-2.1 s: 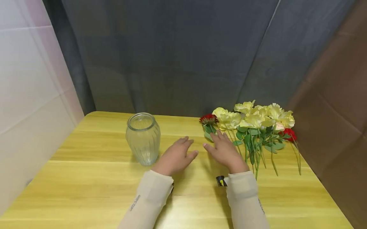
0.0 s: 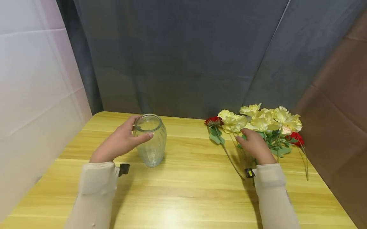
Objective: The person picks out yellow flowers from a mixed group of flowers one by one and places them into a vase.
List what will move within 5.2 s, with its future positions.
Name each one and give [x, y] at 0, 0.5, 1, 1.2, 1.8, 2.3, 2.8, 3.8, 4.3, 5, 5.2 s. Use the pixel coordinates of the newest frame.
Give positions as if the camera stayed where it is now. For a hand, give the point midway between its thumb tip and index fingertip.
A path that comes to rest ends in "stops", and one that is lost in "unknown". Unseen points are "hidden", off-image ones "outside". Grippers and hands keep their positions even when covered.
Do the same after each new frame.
yellow flower with thin stem: [232, 121] [232, 121] [232, 121] [233, 122] [227, 113] [215, 104] [207, 101] [230, 87] [251, 86] [281, 106] [284, 107]
right hand: [230, 132] [228, 130] [226, 136] [228, 137] [231, 132] [219, 127] [209, 126] [204, 118] [209, 112] [221, 110] [222, 110]

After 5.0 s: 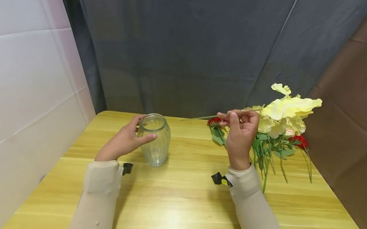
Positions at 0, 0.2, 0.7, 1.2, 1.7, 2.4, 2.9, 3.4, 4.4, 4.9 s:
clear ribbed glass vase: [155, 141] [154, 142] [155, 142] [159, 144] [163, 145] [164, 149] stops
yellow flower with thin stem: [288, 109] [291, 110] [289, 116] [281, 113] [282, 114] [276, 119] [252, 120] [245, 119] [217, 106] [208, 102]
left hand: [145, 126] [144, 126] [144, 126] [148, 131] [154, 132] [154, 134] stops
right hand: [226, 111] [227, 112] [226, 113] [221, 113] [221, 114] [215, 119] [198, 123] [192, 122] [175, 125] [172, 128]

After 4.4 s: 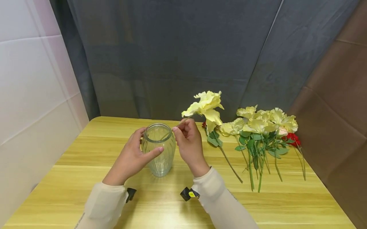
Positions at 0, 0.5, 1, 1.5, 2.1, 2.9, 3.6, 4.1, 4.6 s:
yellow flower with thin stem: [206, 106] [197, 103] [179, 118] stops
yellow flower with thin stem: [233, 127] [233, 127] [233, 127] [233, 127] [233, 127] [231, 128] [234, 105] [240, 97] [255, 96]
right hand: [168, 127] [165, 130] [175, 131] [211, 127] [233, 140] [230, 144] [223, 124] [220, 118] [220, 114]

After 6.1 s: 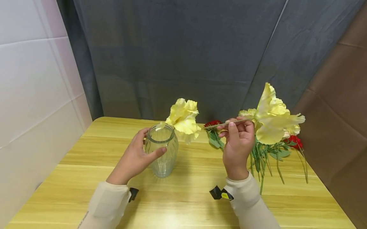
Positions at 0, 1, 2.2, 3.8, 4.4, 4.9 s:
yellow flower with thin stem: [274, 117] [257, 116] [237, 114] [199, 120] stops
right hand: [223, 120] [211, 121] [194, 120] [189, 131] [236, 135] [261, 144]

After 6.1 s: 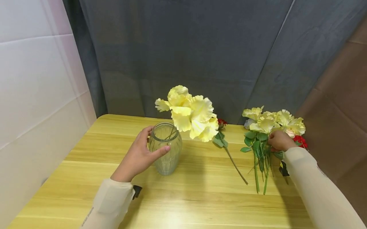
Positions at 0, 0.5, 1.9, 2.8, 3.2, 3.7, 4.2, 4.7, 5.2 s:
yellow flower with thin stem: [265, 124] [269, 116] [258, 100] [262, 101] [262, 106] [256, 106] [247, 108] [230, 109] [211, 119]
right hand: [261, 142] [261, 133] [237, 117] [229, 120] [223, 119] [216, 119] [209, 117] [206, 118] [179, 129]

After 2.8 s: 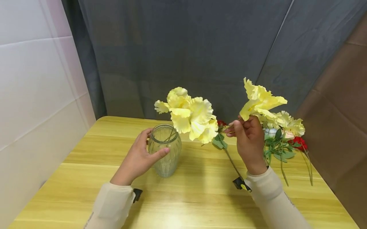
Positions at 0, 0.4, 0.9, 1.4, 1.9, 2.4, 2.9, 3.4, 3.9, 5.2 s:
yellow flower with thin stem: [261, 102] [262, 107] [256, 107] [247, 109] [229, 110] [210, 120] [198, 122] stops
right hand: [228, 122] [222, 121] [216, 120] [209, 118] [206, 120] [179, 130] [171, 127] [186, 133] [238, 120] [252, 131]

